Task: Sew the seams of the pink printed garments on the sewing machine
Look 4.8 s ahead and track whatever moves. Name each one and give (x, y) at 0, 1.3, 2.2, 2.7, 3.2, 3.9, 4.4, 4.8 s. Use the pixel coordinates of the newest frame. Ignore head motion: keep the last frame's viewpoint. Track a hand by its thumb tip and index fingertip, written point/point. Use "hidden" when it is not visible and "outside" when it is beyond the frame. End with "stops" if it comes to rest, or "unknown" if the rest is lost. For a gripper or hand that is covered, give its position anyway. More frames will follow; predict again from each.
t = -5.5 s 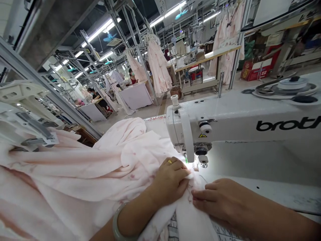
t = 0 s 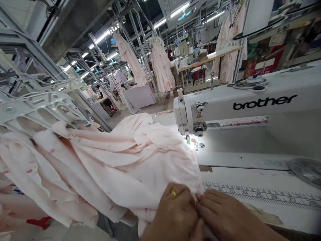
pink printed garment: (140, 164) (140, 149) (140, 149) (137, 148) stops
left hand: (197, 213)/(198, 224) (192, 151)/(191, 151) (188, 153)/(193, 147) (186, 153)/(191, 150) (184, 154)/(192, 148) (190, 155)/(193, 154) (194, 155)/(192, 156) (192, 159)/(195, 152)

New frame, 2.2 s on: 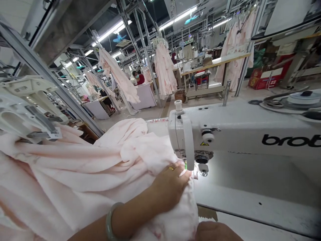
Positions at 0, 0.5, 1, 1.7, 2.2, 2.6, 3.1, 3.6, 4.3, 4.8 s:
pink printed garment: (123, 171) (120, 168) (119, 167) (119, 168) (117, 171) (116, 169) (119, 166) (126, 164) stops
left hand: (184, 182)/(191, 174) (181, 182)/(188, 178) (178, 183)/(189, 176) (187, 188)/(189, 186) (191, 188)/(189, 189) (188, 196)/(193, 184) (183, 177)/(184, 171) (189, 203)/(185, 195) (174, 188)/(171, 200) (190, 197)/(183, 195)

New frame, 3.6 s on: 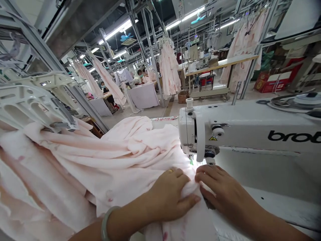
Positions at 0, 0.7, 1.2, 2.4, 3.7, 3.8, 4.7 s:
left hand: (195, 195)/(191, 188) (182, 180)/(178, 191) (196, 190)/(189, 187) (186, 189)/(197, 185) (191, 181)/(189, 180) (189, 179)/(187, 181) (188, 181)/(190, 180)
right hand: (203, 181)/(198, 187) (198, 207)/(194, 211) (203, 200)/(204, 207) (204, 184)/(198, 186) (202, 181)/(203, 191) (203, 182)/(204, 192) (202, 177)/(193, 177)

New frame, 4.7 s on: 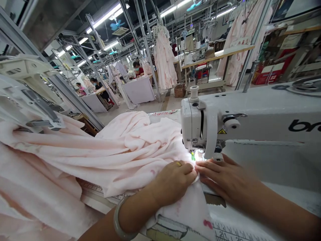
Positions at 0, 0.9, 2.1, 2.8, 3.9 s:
left hand: (190, 176)/(193, 176) (189, 169)/(193, 165) (195, 195)/(195, 197) (191, 196)/(200, 189) (192, 182)/(195, 183)
right hand: (206, 173)/(196, 172) (206, 171)/(199, 168) (219, 234)/(209, 239) (222, 240)/outside (214, 235)/(189, 210)

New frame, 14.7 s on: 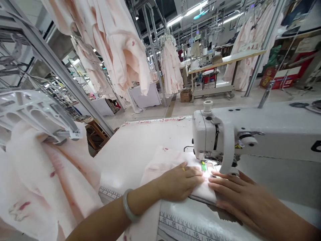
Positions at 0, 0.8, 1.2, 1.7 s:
left hand: (197, 185)/(204, 180) (194, 178)/(203, 176) (196, 172)/(202, 176) (194, 185)/(207, 185)
right hand: (215, 203)/(205, 186) (220, 196)/(208, 181) unknown

